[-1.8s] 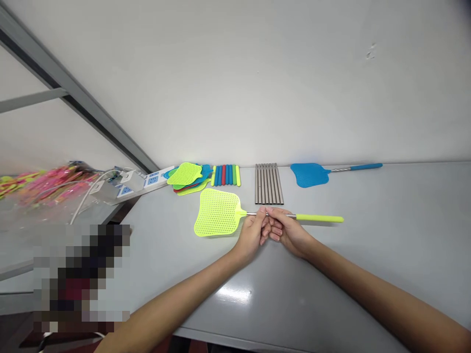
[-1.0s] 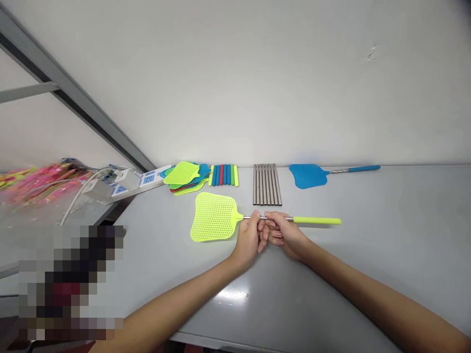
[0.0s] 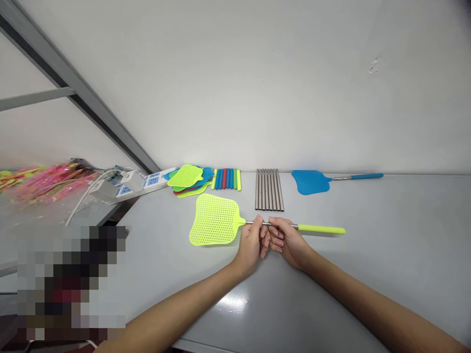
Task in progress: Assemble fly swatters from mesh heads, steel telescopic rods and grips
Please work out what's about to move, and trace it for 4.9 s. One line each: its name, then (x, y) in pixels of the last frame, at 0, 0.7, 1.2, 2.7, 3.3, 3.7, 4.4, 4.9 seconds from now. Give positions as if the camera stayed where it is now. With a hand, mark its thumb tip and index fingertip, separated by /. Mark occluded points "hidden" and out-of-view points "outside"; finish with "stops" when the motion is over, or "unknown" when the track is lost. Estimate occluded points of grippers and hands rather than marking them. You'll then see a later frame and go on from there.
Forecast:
left hand: (263, 215)/(262, 239) (265, 215)/(262, 239) (265, 216)/(260, 240) (265, 215)/(257, 237) (257, 206)/(249, 227) (255, 207)/(246, 226) (254, 205)/(247, 224) (270, 219)/(267, 242)
right hand: (270, 217)/(279, 235) (271, 217)/(283, 236) (271, 219)/(286, 237) (271, 216)/(286, 233) (273, 208)/(288, 225) (274, 209)/(289, 225) (277, 210)/(290, 225) (272, 218)/(283, 240)

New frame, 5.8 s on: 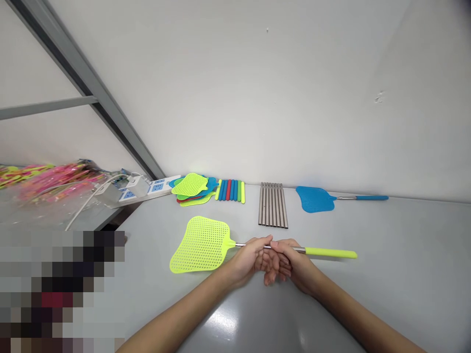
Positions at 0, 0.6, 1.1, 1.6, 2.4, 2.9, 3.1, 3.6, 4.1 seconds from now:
neon yellow telescopic fly swatter: (256, 246) (260, 242) (258, 238) (256, 236) (257, 232) (256, 231) (257, 231) (257, 241) (247, 241)
left hand: (273, 235)/(282, 271) (265, 234)/(264, 253) (261, 230)/(258, 248) (257, 228)/(254, 246) (253, 222)/(246, 238) (250, 218)/(242, 235) (250, 217)/(240, 235) (265, 229)/(257, 253) (268, 231)/(265, 256)
right hand: (271, 242)/(282, 265) (273, 238)/(289, 255) (275, 234)/(291, 252) (277, 233)/(292, 251) (280, 230)/(296, 246) (281, 229)/(298, 245) (281, 229)/(297, 245) (277, 233)/(288, 256) (276, 231)/(281, 256)

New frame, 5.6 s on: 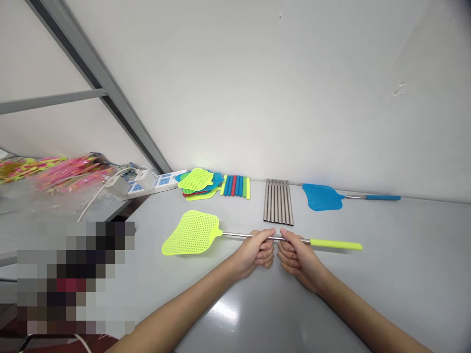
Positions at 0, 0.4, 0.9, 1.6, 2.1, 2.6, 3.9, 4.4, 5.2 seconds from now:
neon yellow telescopic fly swatter: (251, 236) (251, 237) (251, 235) (250, 236) (250, 236) (251, 236) (251, 236) (249, 233) (260, 231)
left hand: (275, 231)/(260, 247) (276, 229)/(260, 247) (276, 229)/(261, 246) (276, 231)/(259, 245) (275, 230)/(259, 244) (276, 230)/(260, 245) (275, 232)/(259, 246) (274, 229)/(259, 244) (267, 224)/(253, 237)

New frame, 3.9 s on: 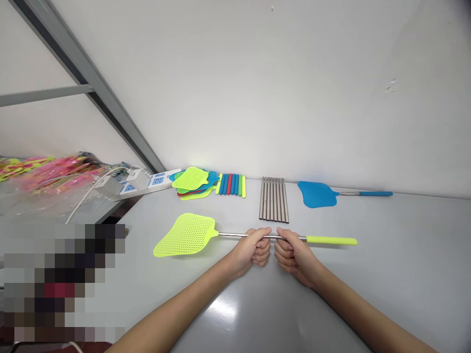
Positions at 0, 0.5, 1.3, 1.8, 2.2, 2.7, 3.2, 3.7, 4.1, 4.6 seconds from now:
neon yellow telescopic fly swatter: (246, 235) (244, 233) (255, 230) (256, 228) (256, 227) (257, 225) (259, 227) (259, 227) (263, 225) (250, 242)
left hand: (270, 230)/(254, 245) (268, 228)/(254, 243) (262, 223)/(248, 236) (260, 221)/(246, 234) (259, 220)/(244, 232) (257, 218)/(241, 231) (259, 218)/(244, 232) (260, 219)/(247, 234) (263, 218)/(255, 235) (274, 232)/(268, 258)
right hand: (277, 229)/(292, 250) (278, 229)/(292, 247) (278, 226)/(293, 244) (280, 225)/(295, 242) (281, 224)/(296, 242) (281, 223)/(297, 241) (286, 222)/(301, 238) (287, 222)/(301, 238) (293, 218)/(305, 236) (276, 235)/(284, 261)

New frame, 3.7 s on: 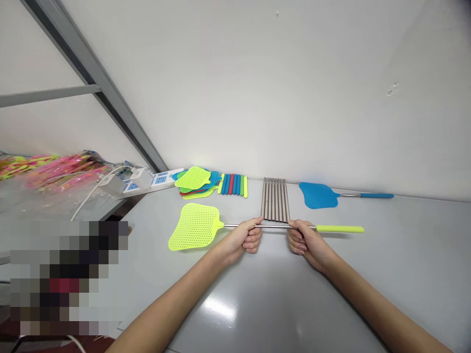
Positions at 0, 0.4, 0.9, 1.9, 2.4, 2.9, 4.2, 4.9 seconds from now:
neon yellow telescopic fly swatter: (261, 227) (266, 224) (252, 241) (266, 247) (261, 245) (259, 243) (266, 247) (267, 249)
left hand: (262, 218)/(249, 233) (265, 217)/(257, 235) (277, 231)/(270, 257) (293, 244)/(281, 261) (289, 241)/(285, 263) (284, 236)/(272, 258) (291, 243)/(291, 264) (292, 246)/(292, 265)
right hand: (289, 222)/(303, 238) (294, 218)/(306, 236) (278, 234)/(286, 260) (295, 245)/(299, 266) (296, 246)/(298, 268) stops

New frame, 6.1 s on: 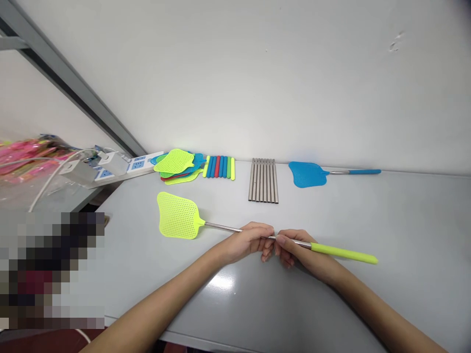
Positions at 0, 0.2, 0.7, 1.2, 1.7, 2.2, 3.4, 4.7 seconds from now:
neon yellow telescopic fly swatter: (250, 232) (250, 233) (249, 230) (253, 228) (259, 230) (263, 227) (259, 221) (248, 228)
left hand: (275, 231)/(266, 246) (275, 232)/(267, 247) (272, 225)/(259, 241) (273, 222)/(255, 237) (268, 221)/(250, 235) (265, 216)/(246, 230) (256, 210)/(243, 228) (252, 218)/(248, 243)
right hand: (277, 237)/(279, 256) (278, 237)/(279, 256) (280, 228)/(292, 251) (282, 229)/(299, 248) (283, 229)/(299, 248) (288, 226)/(305, 245) (289, 228)/(291, 247) (285, 244)/(273, 241)

